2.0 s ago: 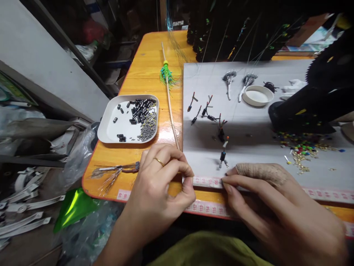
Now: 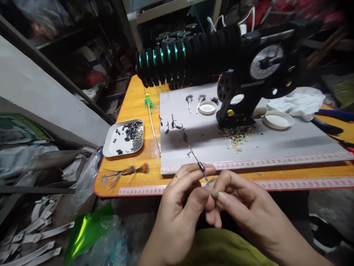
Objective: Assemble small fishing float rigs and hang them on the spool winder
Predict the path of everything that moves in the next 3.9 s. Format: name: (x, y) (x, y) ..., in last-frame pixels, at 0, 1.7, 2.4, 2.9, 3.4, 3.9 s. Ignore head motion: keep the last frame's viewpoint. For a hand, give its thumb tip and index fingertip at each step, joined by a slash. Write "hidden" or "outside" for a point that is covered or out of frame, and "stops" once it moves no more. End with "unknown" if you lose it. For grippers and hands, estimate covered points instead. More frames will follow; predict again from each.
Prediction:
fishing line rig with black sleeve and orange bead: (201, 166) (204, 165) (200, 168) (192, 172) (192, 172) (186, 164)
red-handled scissors: hidden (284, 241) (262, 235) (314, 213) outside hidden
left hand: (204, 184)/(215, 177) (215, 171)/(227, 175) (208, 175)/(223, 181) (199, 191)/(224, 212) (196, 206)/(219, 233) (191, 201)/(206, 214)
right hand: (215, 192)/(217, 200) (277, 246)/(255, 206) (242, 237)/(218, 218) unknown

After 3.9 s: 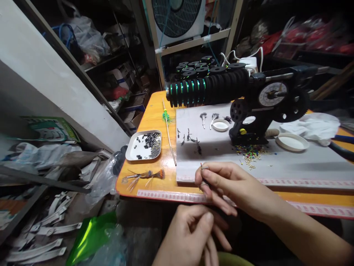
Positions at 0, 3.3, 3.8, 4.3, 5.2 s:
fishing line rig with black sleeve and orange bead: (202, 173) hidden hidden (200, 162) (195, 166)
tiny brass swivel: hidden hidden (152, 149) (161, 159) (196, 195)
left hand: (207, 206)/(220, 223) (146, 150)/(148, 153) (148, 152)/(151, 154) (187, 184)/(185, 185) (193, 190)/(183, 192)

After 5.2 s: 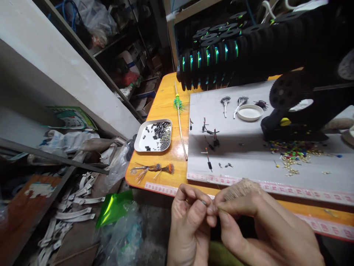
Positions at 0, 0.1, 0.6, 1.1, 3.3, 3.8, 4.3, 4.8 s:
fishing line rig with black sleeve and orange bead: (210, 165) (208, 166) (212, 164) (213, 164) (218, 158) (213, 161) (210, 163) (201, 159)
left hand: (207, 201)/(194, 198) (208, 200)/(194, 197) (206, 200)/(194, 197) (204, 199)/(194, 195) (256, 220)/(233, 196) (259, 231)/(229, 200) (252, 243)/(226, 204) (246, 246)/(234, 225)
right hand: (223, 214)/(223, 220) (226, 215)/(224, 221) (224, 213)/(222, 219) (223, 210)/(220, 216) (273, 216)/(268, 220) (250, 215)/(249, 222) (263, 244)/(254, 245) (250, 235)/(243, 240)

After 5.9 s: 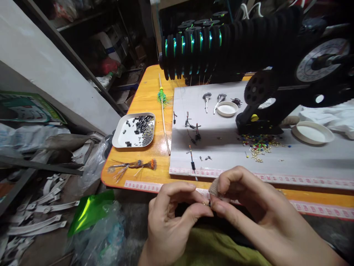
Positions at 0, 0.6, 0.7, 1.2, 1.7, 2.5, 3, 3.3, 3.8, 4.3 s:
fishing line rig with black sleeve and orange bead: (193, 166) (198, 163) (198, 163) (202, 164) (207, 161) (190, 159) (184, 152) (193, 153) stops
left hand: (207, 209)/(194, 190) (208, 212)/(226, 204) (203, 205)/(220, 201) (191, 188)/(190, 185) (229, 187)/(246, 168) (204, 185)/(214, 188) (203, 175)/(214, 175) (214, 175)/(221, 178) (207, 169)/(211, 173) (208, 172)/(213, 176)
right hand: (215, 200)/(219, 198) (214, 191)/(215, 196) (215, 191)/(214, 191) (231, 196)/(229, 200) (262, 192)/(266, 190) (242, 188)/(227, 182) (232, 187)/(220, 192) (230, 193)/(223, 188) (222, 175)/(219, 166) unknown

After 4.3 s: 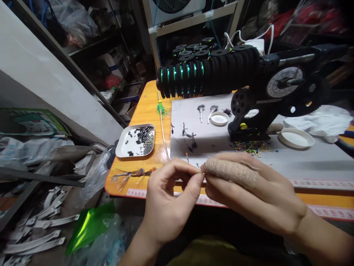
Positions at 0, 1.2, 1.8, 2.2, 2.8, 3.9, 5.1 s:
fishing line rig with black sleeve and orange bead: (188, 158) (188, 158) (185, 163) (186, 167) (193, 167) (185, 165) (181, 162)
tiny brass swivel: hidden (195, 171) (193, 185) (191, 193) (202, 183) (194, 178) hidden
left hand: (201, 176)/(204, 179) (195, 171)/(193, 176) (193, 180)/(194, 180) (195, 187)/(201, 183) (200, 183)/(200, 188) (188, 180)/(185, 178) (174, 176)/(178, 176)

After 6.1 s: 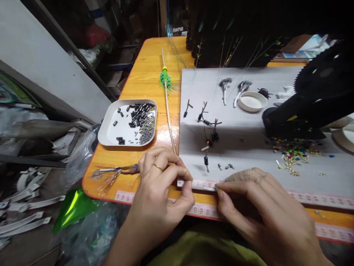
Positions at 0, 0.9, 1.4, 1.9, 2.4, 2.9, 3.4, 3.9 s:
fishing line rig with black sleeve and orange bead: (206, 160) (218, 162) (210, 165) (213, 161) (211, 163) (209, 163) (213, 166) (271, 219)
left hand: (183, 181)/(188, 184) (181, 179)/(186, 182) (180, 178)/(188, 181) (183, 179)/(190, 184) (184, 182)/(189, 186) (183, 182)/(188, 187) (188, 195)/(196, 201) outside
right hand: (219, 190)/(221, 193) (224, 196)/(222, 192) (224, 194)/(223, 192) (225, 191)/(225, 194) (226, 192)/(226, 197) (221, 195)/(223, 194) (233, 204)/(231, 204) outside

